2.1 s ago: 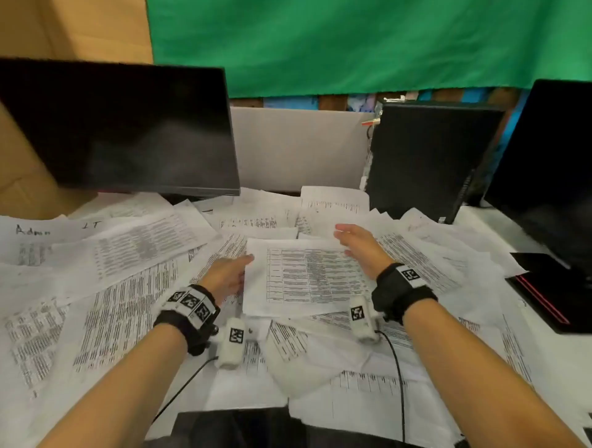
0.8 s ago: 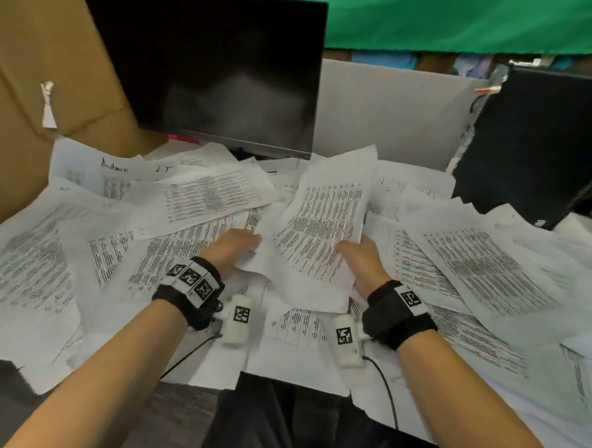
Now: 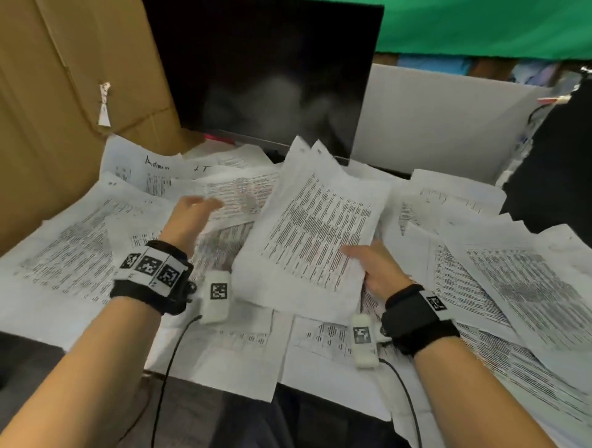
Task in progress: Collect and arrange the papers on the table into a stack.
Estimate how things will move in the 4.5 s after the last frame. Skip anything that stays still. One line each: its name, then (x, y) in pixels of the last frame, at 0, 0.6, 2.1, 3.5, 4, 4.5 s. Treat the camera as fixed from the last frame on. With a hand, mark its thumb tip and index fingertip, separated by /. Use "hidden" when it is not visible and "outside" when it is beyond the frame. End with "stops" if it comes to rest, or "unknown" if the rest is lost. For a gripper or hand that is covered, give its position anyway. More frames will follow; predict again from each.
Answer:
stack of printed papers: (313, 231) (292, 241) (278, 241) (282, 192) (316, 172) (324, 188)
printed sheet: (222, 245) (234, 232) hidden hidden hidden hidden
printed sheet: (132, 236) (132, 236) (176, 261) hidden hidden hidden
left hand: (225, 201)/(213, 199) (246, 238)/(241, 232) (152, 239)/(121, 251) (220, 194)/(230, 172) (254, 123)/(266, 116) (300, 213)/(284, 210)
right hand: (339, 249)/(339, 238) (317, 261)/(316, 244) (297, 228)/(305, 238) (318, 219)/(317, 198) (349, 137)/(357, 121) (359, 200)/(354, 206)

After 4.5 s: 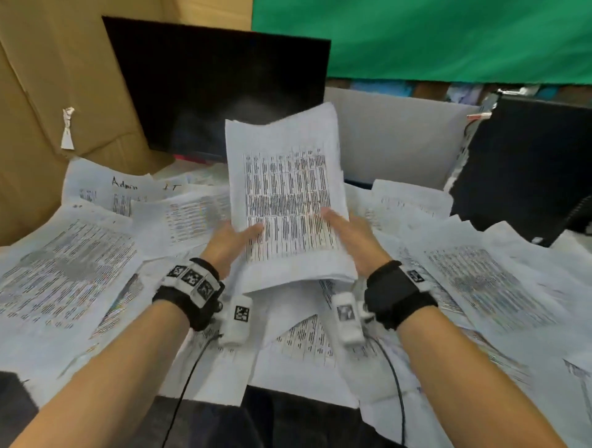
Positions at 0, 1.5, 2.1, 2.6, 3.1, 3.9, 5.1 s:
stack of printed papers: (288, 199) (361, 262) (341, 282) (360, 257) (344, 258) (347, 258) (340, 269)
printed sheet: (483, 286) (482, 273) (382, 229) hidden hidden hidden hidden
printed sheet marked IT: hidden hidden (471, 287) (454, 284) (447, 278) (472, 206) (343, 249)
left hand: (266, 222)/(252, 222) (340, 270)/(331, 263) (330, 256)/(329, 266) (333, 269)/(325, 252) (322, 268)/(322, 255) (321, 266)/(316, 251) (327, 262)/(318, 246)
right hand: (320, 208)/(317, 214) (451, 319)/(463, 282) (349, 260)/(348, 257) (491, 292)/(526, 295) (476, 287)/(508, 277) (540, 247)/(545, 238) (388, 257)/(380, 263)

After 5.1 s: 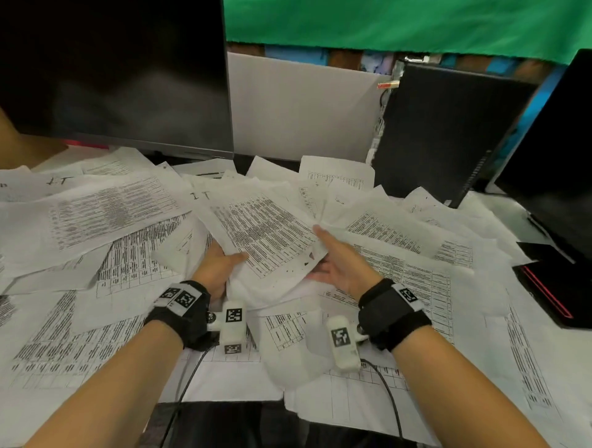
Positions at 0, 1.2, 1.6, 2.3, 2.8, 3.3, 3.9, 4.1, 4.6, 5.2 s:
stack of printed papers: (264, 254) (283, 246) (280, 251) (281, 241) (282, 236) (286, 254) (299, 201) (318, 134) (322, 170) (296, 238)
printed sheet marked IT: (261, 233) (283, 244) hidden hidden hidden hidden hidden hidden hidden hidden
printed sheet: (407, 277) (366, 201) (292, 242) hidden hidden hidden hidden hidden hidden hidden
printed sheet: (381, 231) (381, 231) (381, 231) (370, 250) (378, 231) (320, 190) hidden hidden hidden hidden
left hand: (249, 248)/(241, 232) (239, 243)/(226, 226) (240, 224)/(251, 234) (258, 251)/(250, 244) (255, 250)/(245, 237) (248, 237)/(249, 242) (258, 209)/(255, 194) (251, 140)/(240, 119) (300, 108)/(282, 88) (280, 228)/(263, 222)
right hand: (309, 235)/(304, 243) (391, 207)/(381, 207) (325, 221)/(326, 215) (379, 259)/(391, 260) (393, 244)/(392, 237) (345, 201)/(344, 196) (325, 220)/(321, 212) (342, 170)/(349, 146) (349, 151)/(357, 130) (303, 241)/(301, 235)

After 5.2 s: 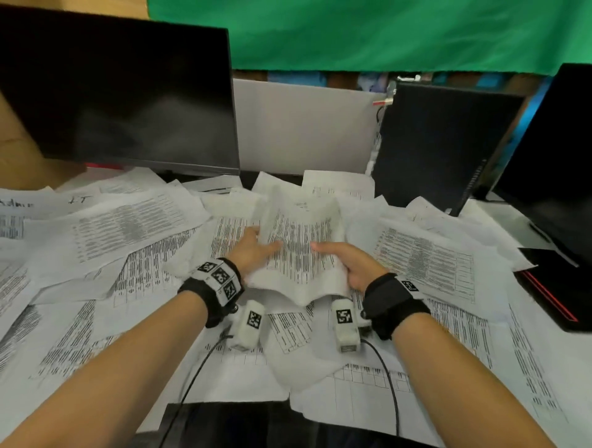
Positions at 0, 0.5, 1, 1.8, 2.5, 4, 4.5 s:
stack of printed papers: (299, 248) (291, 249) (302, 249) (296, 254) (301, 246) (297, 258) (285, 259)
printed sheet: (227, 236) (227, 246) (269, 178) (295, 247) hidden hidden hidden
printed sheet: (426, 261) (426, 261) (426, 261) (426, 261) (426, 261) (383, 197) (285, 252)
left hand: (284, 238)/(267, 233) (216, 257)/(201, 263) (235, 174)/(225, 177) (256, 239)/(251, 249) (244, 267)/(248, 272) (261, 267)/(263, 265) (236, 245)/(253, 257)
right hand: (305, 250)/(304, 245) (326, 259)/(325, 256) (335, 261)/(331, 256) (322, 252)/(325, 252) (336, 255)/(333, 257) (407, 222)/(404, 224) (331, 268)/(323, 252)

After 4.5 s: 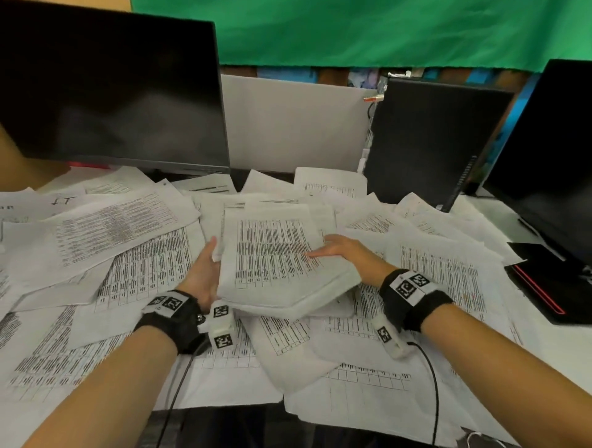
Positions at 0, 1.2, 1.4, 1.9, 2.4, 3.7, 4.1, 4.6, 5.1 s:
stack of printed papers: (278, 259) (317, 185) (324, 150) (311, 202) (295, 262) (311, 246) (320, 262) (312, 261) (307, 259)
printed sheet: (444, 277) (444, 277) (444, 277) (444, 277) (435, 266) (386, 234) (392, 254) (392, 243) (457, 153)
left hand: (227, 245)/(245, 257) (288, 171)/(288, 151) (290, 143)/(290, 121) (288, 235)/(275, 227) (263, 264)/(256, 264) (280, 270)/(276, 249) (292, 282)/(278, 237) (280, 273)/(269, 252) (268, 268)/(267, 257)
right hand: (324, 267)/(316, 250) (343, 156)/(351, 139) (344, 141)/(354, 120) (345, 208)/(345, 221) (383, 264)/(383, 263) (398, 215)/(407, 210) (392, 249)/(418, 240) (408, 227)/(416, 224) (472, 186)/(469, 192)

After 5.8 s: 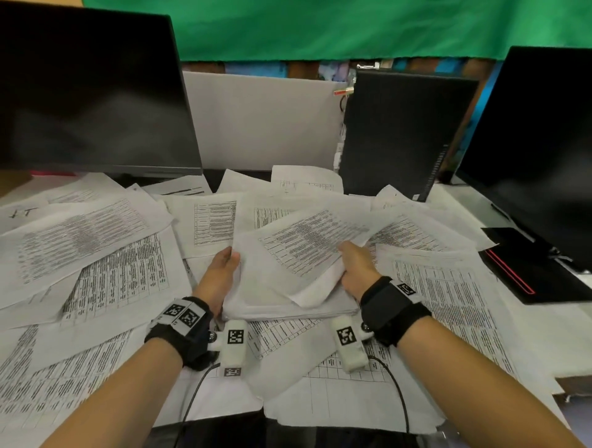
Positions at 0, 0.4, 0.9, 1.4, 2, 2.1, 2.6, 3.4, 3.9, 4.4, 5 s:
stack of printed papers: (278, 272) (271, 253) (285, 253) (300, 177) (298, 166) (291, 178) (280, 184) (274, 243) (277, 237) (288, 239) (300, 243)
printed sheet: (310, 242) (342, 216) (283, 249) hidden hidden hidden hidden hidden hidden hidden hidden
printed sheet: (287, 344) (287, 344) (287, 344) (287, 344) (287, 344) (287, 344) (287, 344) (287, 344) (263, 326) (226, 314) (273, 241)
left hand: (237, 252)/(234, 245) (245, 274)/(234, 247) (255, 259)/(247, 257) (250, 186)/(250, 170) (270, 145)/(259, 122) (269, 199)/(262, 182) (267, 265)/(261, 244) (236, 252)/(234, 263) (211, 271)/(190, 267) (220, 228)/(209, 204) (241, 233)/(226, 220)
right hand: (338, 248)/(345, 245) (374, 206)/(374, 200) (303, 240)/(301, 231) (325, 184)/(325, 169) (325, 139)/(330, 123) (317, 181)/(320, 169) (294, 257)/(301, 248) (306, 265)/(306, 269) (316, 253)/(322, 260) (320, 262)/(320, 256) (317, 247)/(327, 243)

